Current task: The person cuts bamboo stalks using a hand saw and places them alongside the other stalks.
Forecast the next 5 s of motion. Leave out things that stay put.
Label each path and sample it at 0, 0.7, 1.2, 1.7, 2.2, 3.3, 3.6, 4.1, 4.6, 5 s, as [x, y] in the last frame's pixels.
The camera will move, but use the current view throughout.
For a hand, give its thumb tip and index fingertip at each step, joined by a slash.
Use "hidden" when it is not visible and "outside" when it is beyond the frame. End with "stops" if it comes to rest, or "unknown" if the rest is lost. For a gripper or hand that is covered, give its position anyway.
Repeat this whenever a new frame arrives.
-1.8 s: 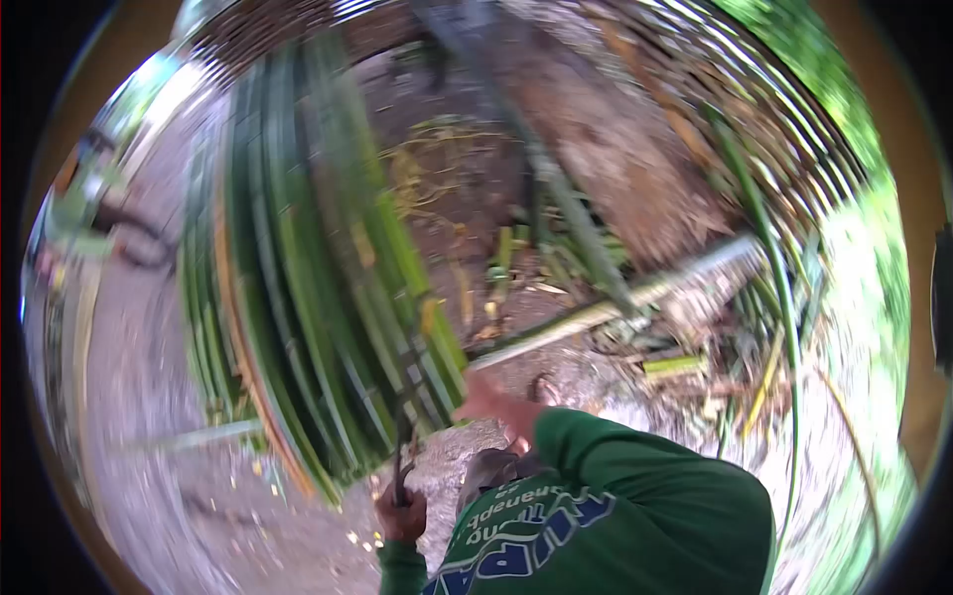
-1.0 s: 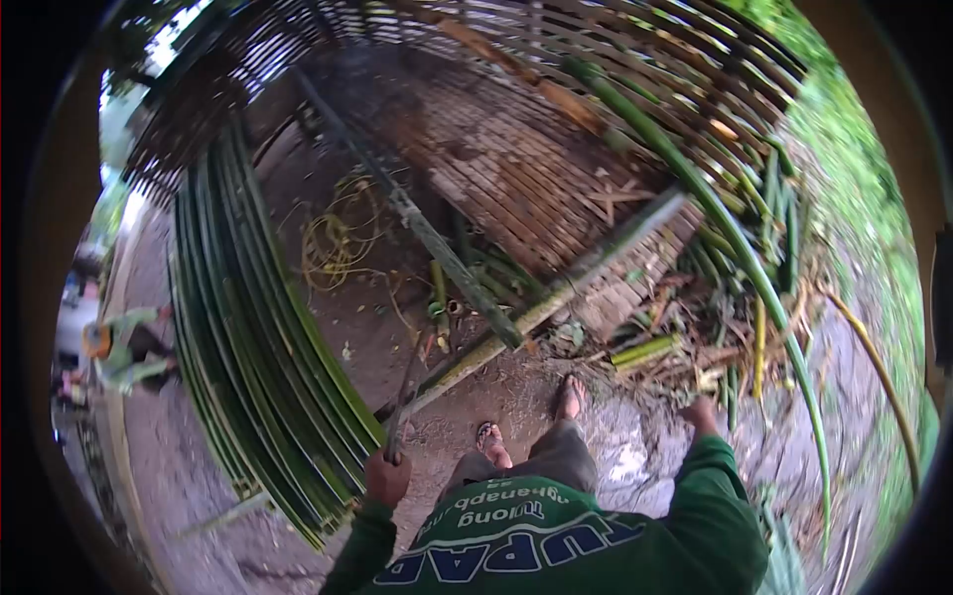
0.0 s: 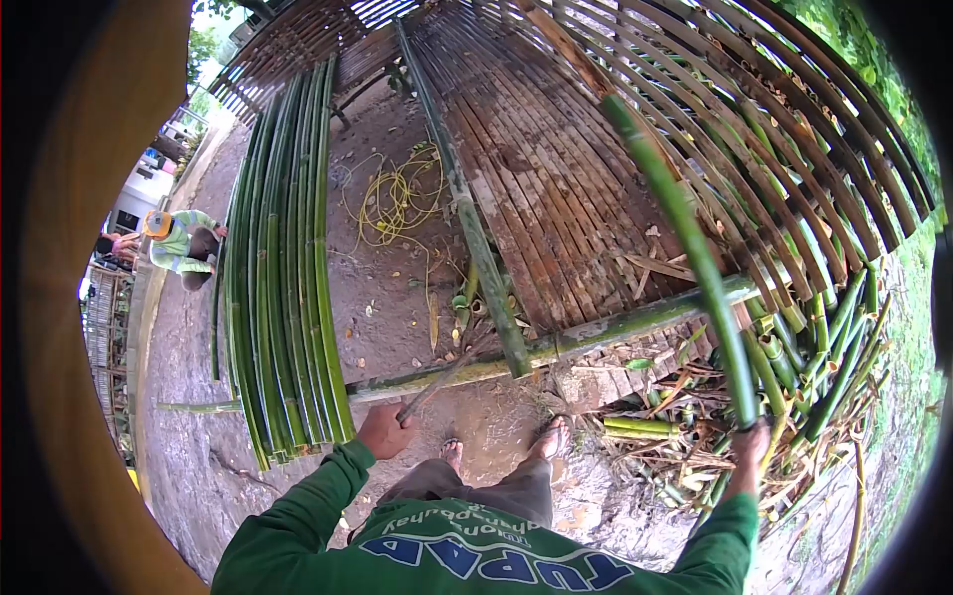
hand saw: [439, 381] [392, 361] [380, 321] [385, 278] [402, 296] [355, 304] [332, 339] [450, 398] [505, 384] [473, 391]
long green bamboo stalk: [703, 268] [414, 293] [375, 250] [406, 261] [413, 256] [390, 239] [404, 264] [444, 324] [462, 328] [403, 265]
left hand: [410, 424]/[402, 424] [375, 412]/[369, 413] [367, 366]/[362, 365] [387, 306]/[382, 311] [403, 323]/[396, 324] [344, 353]/[332, 351] [299, 393]/[285, 388] [384, 419]/[377, 415] [436, 407]/[429, 408] [412, 419]/[414, 414]
right hand: [744, 426]/[752, 425] [503, 451]/[522, 443] [524, 468]/[557, 437] [547, 497]/[565, 488] [572, 512]/[589, 502] [507, 482]/[533, 473] [522, 471]/[540, 467] [511, 474]/[526, 470] [514, 477]/[524, 470] [503, 471]/[524, 467]

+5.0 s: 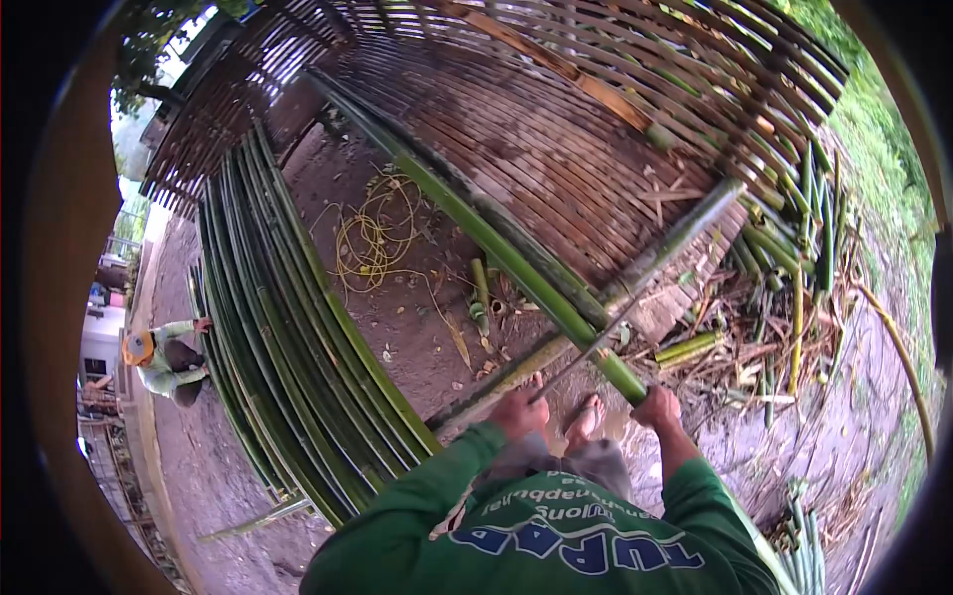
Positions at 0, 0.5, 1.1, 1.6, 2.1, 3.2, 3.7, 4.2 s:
hand saw: [585, 350] [601, 336] [592, 379] [583, 385] [591, 387] [579, 371] [566, 377] [567, 371]
long green bamboo stalk: [499, 245] [526, 276] [544, 291] [548, 295] [552, 299] [559, 300] [550, 294] [551, 290]
left hand: [540, 406]/[537, 401] [553, 387]/[549, 389] [540, 434]/[530, 436] [523, 449]/[517, 452] [532, 450]/[526, 451] [521, 428]/[514, 430] [504, 439]/[498, 444] [506, 430]/[498, 433]
right hand: [634, 413]/[647, 401] [623, 411]/[640, 391] [621, 398]/[632, 385] [627, 389]/[627, 383] [625, 390]/[626, 383] [618, 397]/[621, 389] [623, 401]/[625, 389] [625, 395]/[629, 386]

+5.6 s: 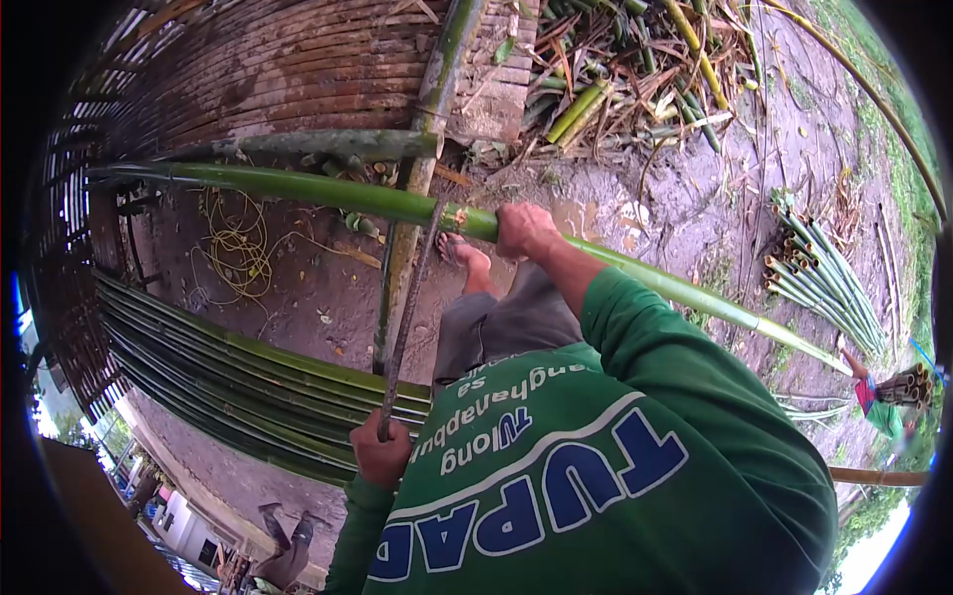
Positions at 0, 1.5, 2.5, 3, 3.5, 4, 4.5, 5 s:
hand saw: [412, 305] [458, 224] [456, 232] [429, 311] [465, 228] [462, 254] [465, 273] [449, 322]
long green bamboo stalk: [335, 193] [330, 210] [326, 225] [323, 231] [321, 232] [301, 242] [307, 234] [314, 235]
left hand: [395, 423]/[392, 433] [430, 309]/[427, 311] [435, 310]/[432, 309] [415, 413]/[410, 411] [453, 294]/[449, 293] [455, 320]/[448, 320] [457, 340]/[450, 333] [437, 404]/[429, 397]
right hand: [513, 241]/[511, 229] [512, 274]/[509, 262] [511, 284]/[506, 271] [512, 286]/[509, 275] [509, 287]/[506, 271] [498, 293]/[499, 275] [502, 296]/[500, 277] [504, 296]/[503, 283]

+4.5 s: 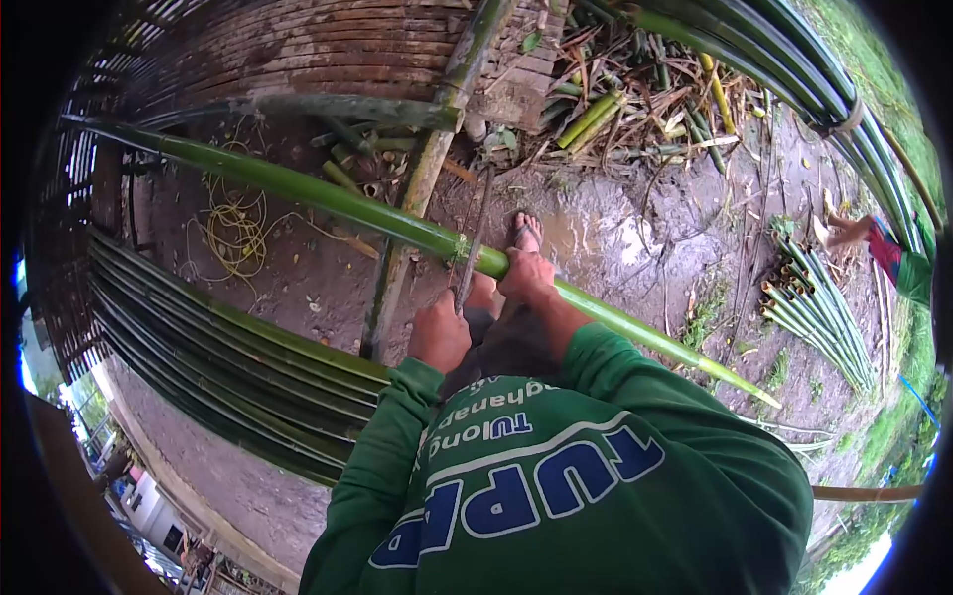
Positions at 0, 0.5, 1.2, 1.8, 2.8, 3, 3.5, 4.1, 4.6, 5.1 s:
hand saw: [475, 241] [453, 291] [469, 245] [463, 220] [459, 252] [457, 280] [444, 362] [304, 332] [287, 354] [289, 253]
long green bamboo stalk: [313, 193] [319, 201] [317, 208] [324, 212] [314, 222] [316, 225] [257, 239] stops
light green bamboo section: hidden hidden hidden hidden hidden hidden [589, 230] [334, 195] [270, 153] [237, 166]
left hand: [459, 311]/[452, 304] [431, 378]/[423, 371] [452, 306]/[449, 301] [453, 294]/[451, 280] [454, 336]/[450, 325] [456, 373]/[448, 365] [424, 462]/[422, 463] [358, 424]/[353, 441] [350, 420]/[349, 431] [322, 299]/[317, 300]
right hand: [507, 279]/[506, 260] [509, 278]/[509, 266] [511, 285]/[512, 266] [510, 274]/[522, 254] [509, 261]/[517, 242] [512, 262]/[519, 244] [531, 208]/[536, 185] [553, 289]/[548, 245] [403, 208]/[409, 174] [409, 236]/[383, 169]

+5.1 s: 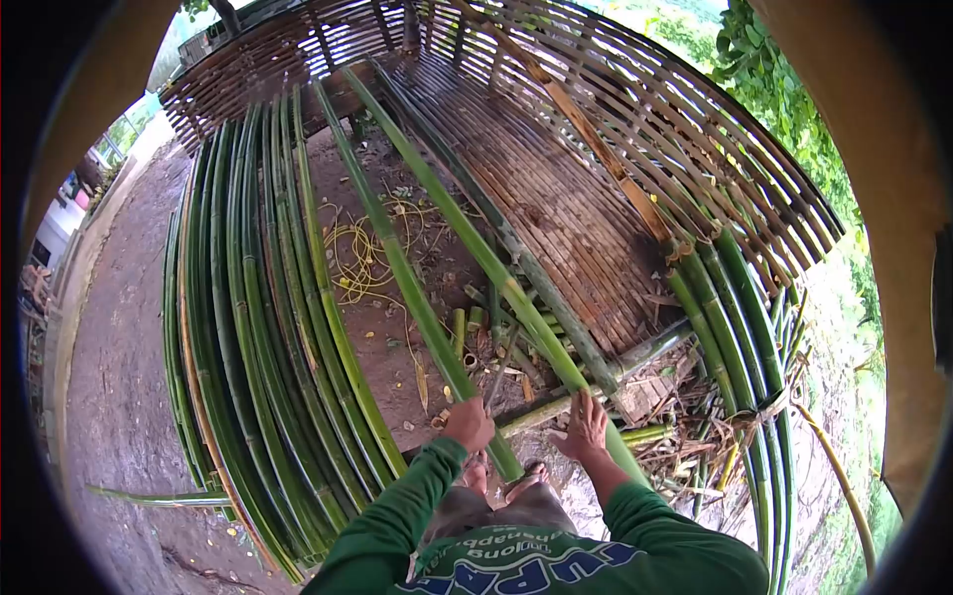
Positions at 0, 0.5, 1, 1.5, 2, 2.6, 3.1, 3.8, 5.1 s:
hand saw: [499, 372] [516, 361] [516, 322] [515, 381] [597, 408] [589, 416] [576, 455] [575, 460] [578, 467]
light green bamboo section: [506, 283] [512, 289] [521, 281] [548, 326] [543, 314] [537, 319] [519, 334] [509, 346] [504, 340]
left hand: [488, 415]/[481, 412] [509, 403]/[502, 399] [514, 358]/[504, 359] [482, 466]/[463, 464] [550, 454]/[538, 454] [533, 460]/[528, 463] [525, 496]/[519, 498] [532, 500]/[529, 494] [535, 507]/[529, 502]
right hand: [552, 430]/[580, 387] [621, 488]/[634, 476] [627, 485]/[638, 472] [621, 470]/[628, 458] [616, 426]/[619, 419] [611, 441]/[610, 437] [588, 469]/[588, 464] [575, 473]/[579, 470] [572, 477]/[575, 472]

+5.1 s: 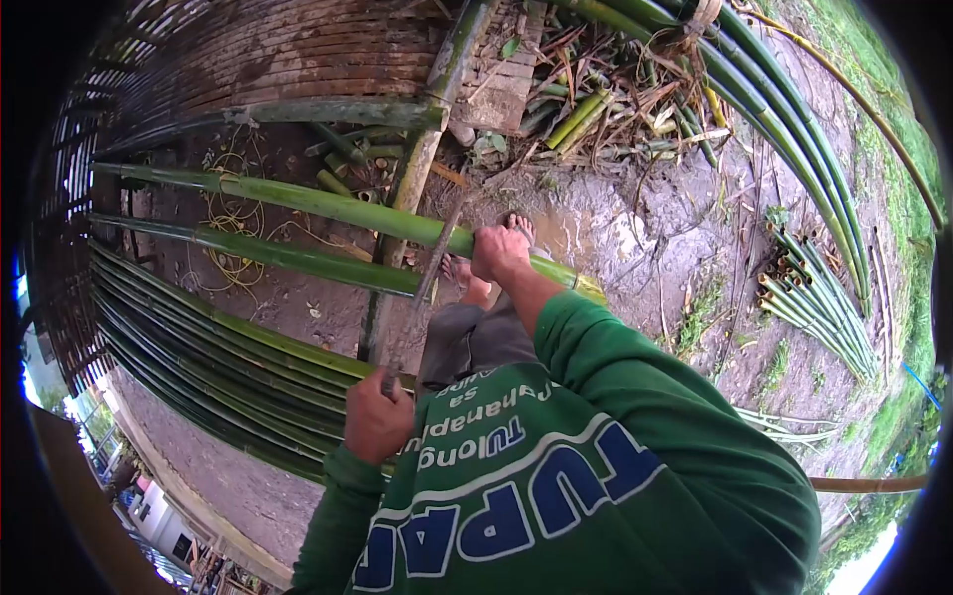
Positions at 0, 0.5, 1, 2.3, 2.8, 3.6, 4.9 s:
hand saw: [427, 283] [457, 214] [445, 242] [453, 239] [465, 228] [368, 285] [312, 450]
long green bamboo stalk: [261, 250] [261, 250] [261, 250] [261, 250] [261, 250] [261, 250] [240, 258]
light green bamboo section: [305, 199] [307, 201] [304, 206] [292, 226] [257, 222] stops
left hand: [401, 382]/[399, 374] [435, 288]/[435, 282] [428, 311]/[426, 309] [438, 315]/[433, 312] [458, 297]/[452, 297] [413, 401]/[404, 416] [371, 489]/[374, 496]
right hand: [484, 258]/[486, 246] [486, 258]/[485, 247] [483, 257]/[486, 245] [480, 260]/[489, 247] [579, 255]/[588, 249] [495, 34]/[484, 19] [454, 339]/[443, 294]

